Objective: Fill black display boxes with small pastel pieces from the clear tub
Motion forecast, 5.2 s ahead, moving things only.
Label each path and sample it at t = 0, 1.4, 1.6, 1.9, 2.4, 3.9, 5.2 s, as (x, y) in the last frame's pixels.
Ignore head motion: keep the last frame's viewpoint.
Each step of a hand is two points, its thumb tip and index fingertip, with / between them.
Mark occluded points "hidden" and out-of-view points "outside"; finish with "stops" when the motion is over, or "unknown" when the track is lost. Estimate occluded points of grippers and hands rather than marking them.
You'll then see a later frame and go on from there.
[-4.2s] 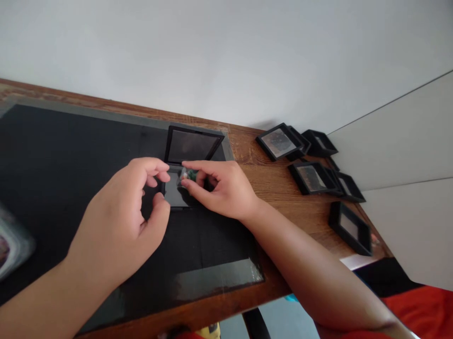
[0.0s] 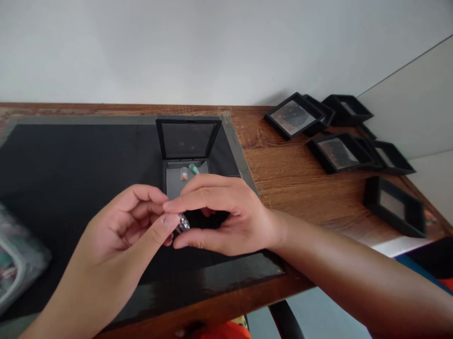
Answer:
silver rhinestone false nail: (182, 223) (201, 171) stops
long peach false nail: hidden (173, 211) (176, 213) (181, 231) (180, 241) (171, 172) (170, 174)
left hand: (178, 210)/(168, 207) (168, 210)/(154, 190) (168, 210)/(155, 190) (173, 217)/(156, 200) (180, 219)/(163, 198) (175, 223)/(177, 206) unknown
right hand: (176, 243)/(165, 214) (197, 189)/(196, 165) (189, 196)/(189, 181) (182, 246)/(183, 233) (176, 260)/(171, 229) (169, 178)/(172, 162) (203, 171)/(209, 135)

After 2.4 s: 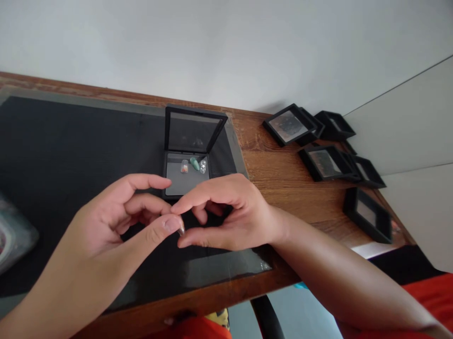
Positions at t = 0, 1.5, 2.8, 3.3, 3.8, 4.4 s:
long peach false nail: (181, 227) (173, 162) stops
oval silver false nail: hidden hidden hidden hidden (165, 193) (179, 199)
left hand: (182, 205)/(165, 186) (175, 211)/(177, 195) unknown
right hand: (179, 243)/(173, 214) (171, 168)/(175, 153) (211, 159)/(219, 127) (206, 166)/(206, 166) (201, 170)/(199, 167) (184, 215)/(184, 202)

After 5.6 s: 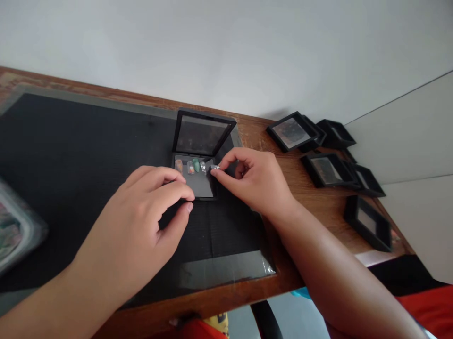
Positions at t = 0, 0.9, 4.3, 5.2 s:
pink glitter false nail: hidden hidden (169, 214) (188, 199)
left hand: (181, 198)/(190, 200) (180, 197)/(184, 195) (152, 225)/(166, 194) (174, 200)/(190, 188)
right hand: (214, 170)/(223, 173) (218, 177)/(206, 166) (190, 231)/(193, 200) (189, 207)/(188, 197)

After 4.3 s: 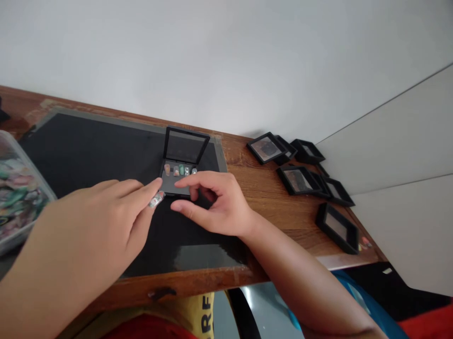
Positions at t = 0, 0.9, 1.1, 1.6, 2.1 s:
pink glitter false nail: (156, 199) (172, 190) (173, 190) (173, 179) (173, 195)
left hand: (142, 202)/(155, 186) (161, 190)/(175, 184) (162, 193)/(176, 195) (170, 180)/(172, 190) (171, 185)/(159, 209)
right hand: (169, 207)/(175, 188) (172, 195)/(172, 188) (172, 191)/(170, 190) (170, 186)/(173, 191) (169, 206)/(167, 185)

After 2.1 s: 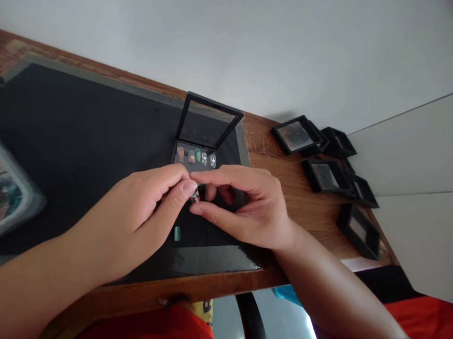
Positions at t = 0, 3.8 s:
pink glitter false nail: (194, 195) (181, 172)
small mint false nail: (177, 234) (196, 175)
right hand: (189, 209)/(186, 180) (201, 181)/(191, 166)

